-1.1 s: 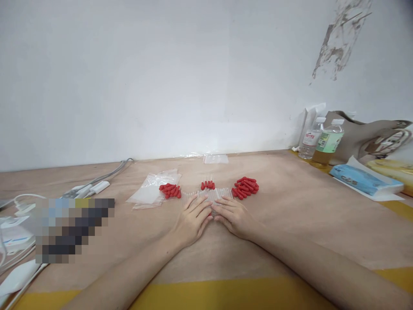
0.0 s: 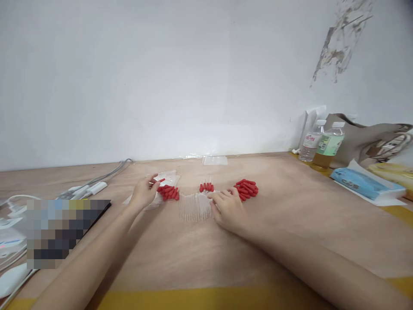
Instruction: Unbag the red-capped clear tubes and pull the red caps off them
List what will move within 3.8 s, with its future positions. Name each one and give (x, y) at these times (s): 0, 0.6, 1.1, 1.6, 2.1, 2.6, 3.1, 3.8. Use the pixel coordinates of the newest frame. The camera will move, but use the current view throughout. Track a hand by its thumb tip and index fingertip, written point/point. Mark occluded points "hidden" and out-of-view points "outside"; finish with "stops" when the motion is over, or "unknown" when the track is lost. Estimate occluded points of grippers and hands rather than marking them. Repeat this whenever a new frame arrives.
clear tube: (208, 195) (196, 200) hidden hidden hidden hidden hidden hidden
red cap: (201, 189) (201, 189) (201, 189) (203, 186) (206, 221) (209, 224) (187, 201) (167, 179)
clear tube: (203, 182) (203, 182) (203, 182) (205, 180) (218, 220) (215, 224) (220, 215) (197, 201)
left hand: (158, 182)/(158, 175) (156, 173)/(163, 180) (197, 183)/(194, 184) (204, 182)/(200, 185) (203, 222)/(201, 223) (210, 223)/(214, 221) (180, 209)/(181, 216) (168, 179)/(165, 181)
right hand: (214, 202)/(208, 198) (183, 216)/(193, 209) (218, 211)/(222, 208) (228, 210)/(228, 210) (220, 224)/(214, 208) (219, 226)/(210, 221) (232, 215)/(224, 209) (198, 208)/(199, 208)

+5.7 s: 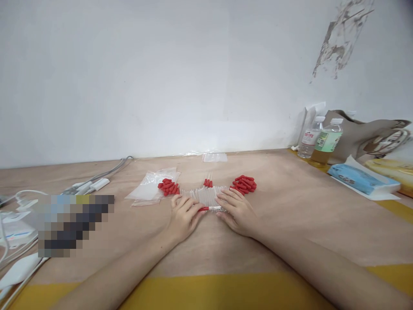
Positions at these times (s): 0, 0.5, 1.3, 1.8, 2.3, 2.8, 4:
red cap: (205, 209) (205, 216) (205, 228) (163, 176) (174, 177) hidden hidden
clear tube: (215, 208) (211, 209) (211, 227) (211, 192) (195, 197) hidden hidden
red-capped clear tube: (206, 181) (206, 181) (206, 181) (206, 181) (206, 181) (206, 181) (207, 209)
left hand: (203, 211)/(205, 208) (207, 215)/(211, 212) (202, 227)/(205, 229) (164, 176)/(167, 172) (180, 178)/(179, 179) (189, 174)/(186, 180) (201, 211)/(204, 209)
right hand: (219, 212)/(215, 200) (218, 216)/(209, 213) (229, 227)/(217, 223) (216, 196)/(209, 192) (196, 203)/(199, 203) (201, 206)/(207, 204) (215, 213)/(210, 204)

